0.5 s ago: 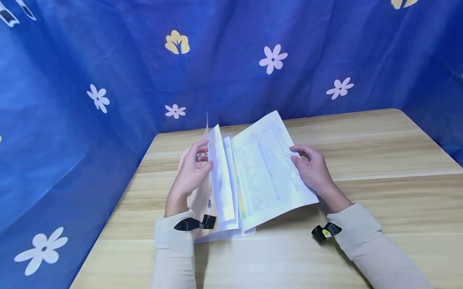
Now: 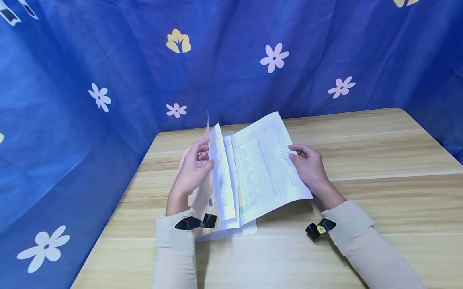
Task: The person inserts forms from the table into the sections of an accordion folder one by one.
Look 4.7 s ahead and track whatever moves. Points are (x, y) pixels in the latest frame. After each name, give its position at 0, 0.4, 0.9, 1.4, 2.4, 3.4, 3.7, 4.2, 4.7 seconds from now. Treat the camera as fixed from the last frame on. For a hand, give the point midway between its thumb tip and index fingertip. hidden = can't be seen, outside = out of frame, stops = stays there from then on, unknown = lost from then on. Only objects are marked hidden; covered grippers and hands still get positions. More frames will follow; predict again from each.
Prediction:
printed paper form: (266, 170) (263, 170) (260, 172) (257, 175) (255, 171) (249, 177) (247, 179) (245, 179) (242, 180)
right hand: (277, 151) (273, 154) (268, 159) (265, 159) (265, 157) (246, 169) (241, 171) (236, 173) (230, 174)

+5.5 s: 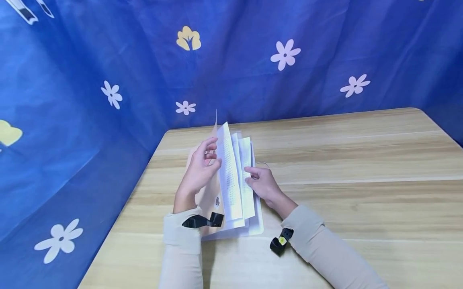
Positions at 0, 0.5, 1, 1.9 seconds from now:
printed paper form: (246, 183) (244, 183) (243, 178) (244, 171)
right hand: (233, 174) (229, 175) (226, 176) (225, 183)

